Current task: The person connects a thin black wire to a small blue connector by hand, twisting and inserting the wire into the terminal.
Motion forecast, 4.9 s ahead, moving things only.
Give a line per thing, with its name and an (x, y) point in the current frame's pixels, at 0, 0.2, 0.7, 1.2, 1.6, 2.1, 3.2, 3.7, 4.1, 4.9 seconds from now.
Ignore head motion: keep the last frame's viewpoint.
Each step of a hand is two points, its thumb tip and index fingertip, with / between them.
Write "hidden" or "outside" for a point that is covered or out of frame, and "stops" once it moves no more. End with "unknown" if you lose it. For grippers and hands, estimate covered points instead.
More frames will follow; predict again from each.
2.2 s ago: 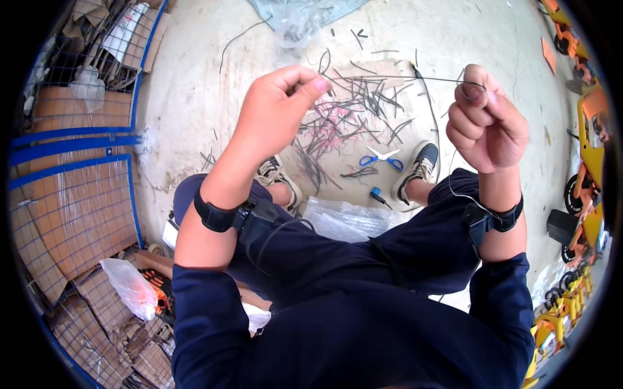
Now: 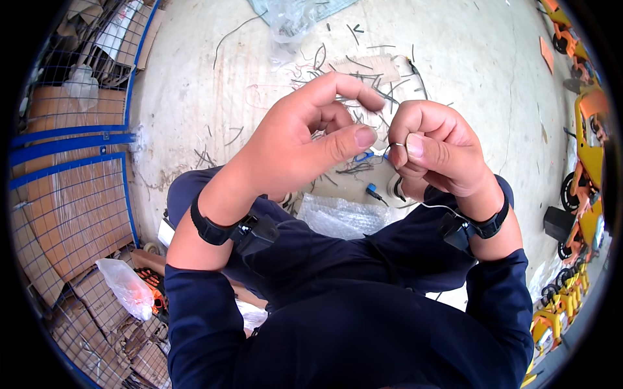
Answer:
thin black wire: (395, 145) (394, 140) (383, 139) (380, 142) (380, 147) (376, 147) (374, 149) (368, 145) (365, 124) (359, 133)
left hand: (365, 133)/(370, 125) (379, 153)/(385, 128) (358, 139)/(375, 128) (346, 143)/(375, 129) (348, 146)/(377, 133) (345, 143)/(369, 132) (347, 145)/(369, 131) (346, 143)/(358, 132) (348, 126)/(345, 123) (343, 134)/(339, 131)
right hand: (412, 138)/(399, 157) (405, 140)/(395, 150) (396, 141)/(389, 147) (390, 146)/(382, 155) (389, 154)/(382, 163) (387, 153)/(378, 167) (389, 161)/(383, 173) (377, 161)/(366, 168) (375, 132)/(367, 123) (370, 144)/(364, 138)

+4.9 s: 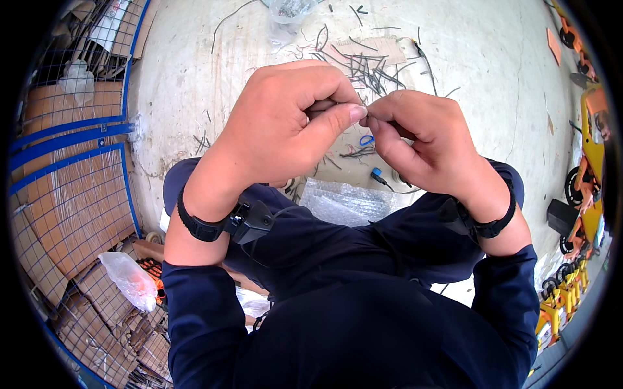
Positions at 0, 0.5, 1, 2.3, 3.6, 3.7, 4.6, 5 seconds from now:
thin black wire: (368, 114) (365, 106) (363, 117) (376, 100) (386, 115) (386, 116) (421, 79) (382, 99)
left hand: (351, 114)/(346, 112) (349, 106)/(343, 104) (358, 105)/(359, 114) (354, 98)/(365, 93) (366, 121)/(364, 116) (365, 119)/(364, 116) (336, 65)/(328, 53) (374, 103)/(362, 104)
right hand: (381, 127)/(374, 120) (378, 119)/(370, 114) (376, 131)/(371, 125) (388, 109)/(376, 110) (399, 113)/(392, 113) (399, 116)/(393, 117) (437, 75)/(414, 87) (388, 110)/(384, 112)

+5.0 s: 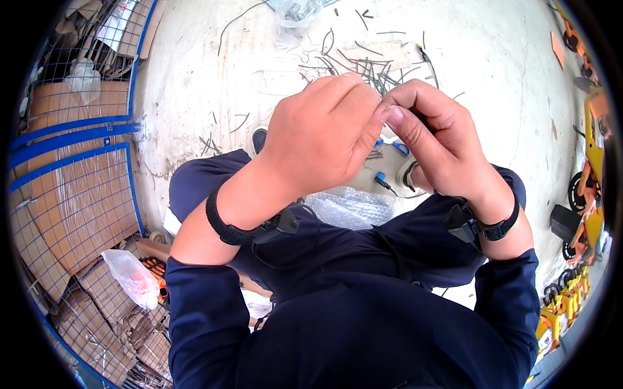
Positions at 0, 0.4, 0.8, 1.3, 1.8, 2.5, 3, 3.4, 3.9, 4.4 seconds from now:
thin black wire: (386, 105) (389, 123) (400, 122) (414, 92) (398, 105) (386, 111) (389, 124) (379, 113) (421, 114) (383, 105)
left hand: (378, 109)/(366, 110) (380, 111)/(370, 135) (363, 96)/(369, 148) (325, 54)/(364, 69) (378, 112)/(389, 84) (364, 112)/(364, 103) (344, 90)/(338, 96) (325, 89)/(316, 99) (353, 71)/(350, 76) (379, 113)/(360, 112)
right hand: (391, 117)/(387, 118) (403, 120)/(391, 133) (427, 116)/(407, 138) (435, 91)/(408, 112) (424, 95)/(408, 125) (403, 121)/(396, 139) (403, 134)/(396, 134) (396, 119)/(387, 112) (440, 128)/(424, 145) (387, 116)/(383, 110)

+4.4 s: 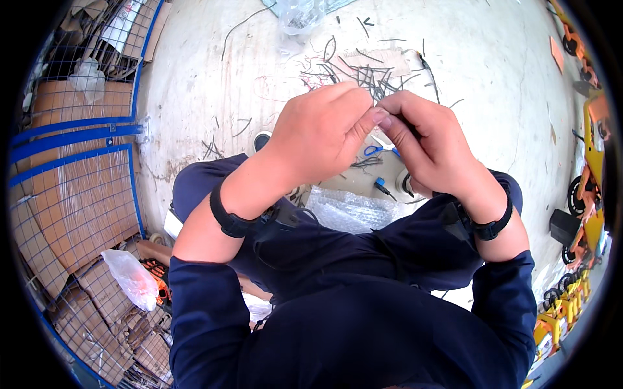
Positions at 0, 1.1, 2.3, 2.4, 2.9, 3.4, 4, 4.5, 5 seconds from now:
thin black wire: (382, 111) (391, 189) (385, 107) (381, 112) (384, 126) (443, 79) (386, 128) (401, 148) (434, 121)
left hand: (378, 118)/(359, 118) (369, 201)/(355, 214) (363, 110)/(366, 111) (361, 117)/(360, 120) (359, 110)/(361, 123) (341, 73)/(340, 78) (378, 126)/(363, 132) (374, 120)/(369, 175) (367, 96)/(376, 100)
right hand: (385, 121)/(381, 116) (403, 183)/(395, 194) (397, 105)/(389, 112) (391, 113)/(386, 113) (398, 129)/(391, 146) (471, 89)/(455, 104) (385, 138)/(380, 142) (430, 143)/(409, 163) (458, 125)/(436, 144)

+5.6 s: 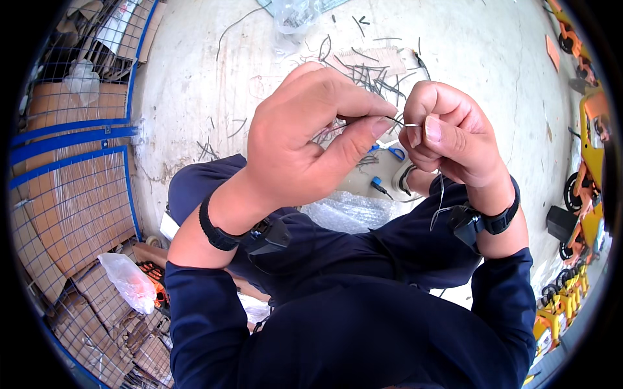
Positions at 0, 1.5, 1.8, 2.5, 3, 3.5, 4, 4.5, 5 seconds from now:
thin black wire: (407, 124) (390, 142) (390, 157) (384, 149) (378, 137) (377, 112) (377, 107) (376, 119) (389, 122)
left hand: (374, 127)/(382, 109) (368, 131)/(378, 126) (367, 142)/(382, 138) (358, 132)/(380, 128) (363, 120)/(372, 116) (365, 102)/(360, 89) (364, 111)/(368, 98) (348, 119)/(356, 117) (351, 121)/(357, 116)
right hand: (427, 122)/(409, 133) (401, 134)/(386, 147) (402, 153)/(386, 165) (395, 160)/(380, 171) (386, 153)/(372, 157) (391, 121)/(382, 117) (388, 113)/(386, 111) (386, 123)/(377, 125) (404, 120)/(390, 133)

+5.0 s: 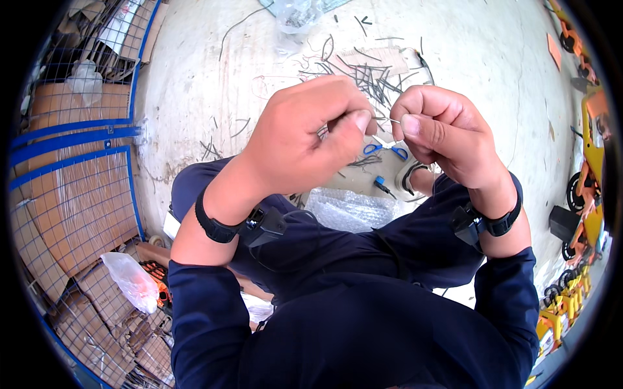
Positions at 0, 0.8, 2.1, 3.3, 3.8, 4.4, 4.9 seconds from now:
thin black wire: (391, 120) (384, 125) (390, 138) (388, 116) (386, 125) (387, 120) (400, 149)
left hand: (354, 119)/(360, 114) (367, 125)/(364, 125) (383, 134)/(370, 152) (377, 118)/(359, 130) (381, 127)/(363, 134) (380, 119)/(365, 124) (378, 125)/(376, 167)
right hand: (406, 118)/(393, 131) (401, 124)/(394, 126) (396, 142)/(391, 153) (394, 132)/(386, 135) (398, 126)/(390, 138) (394, 129)/(394, 129) (424, 138)/(415, 167)

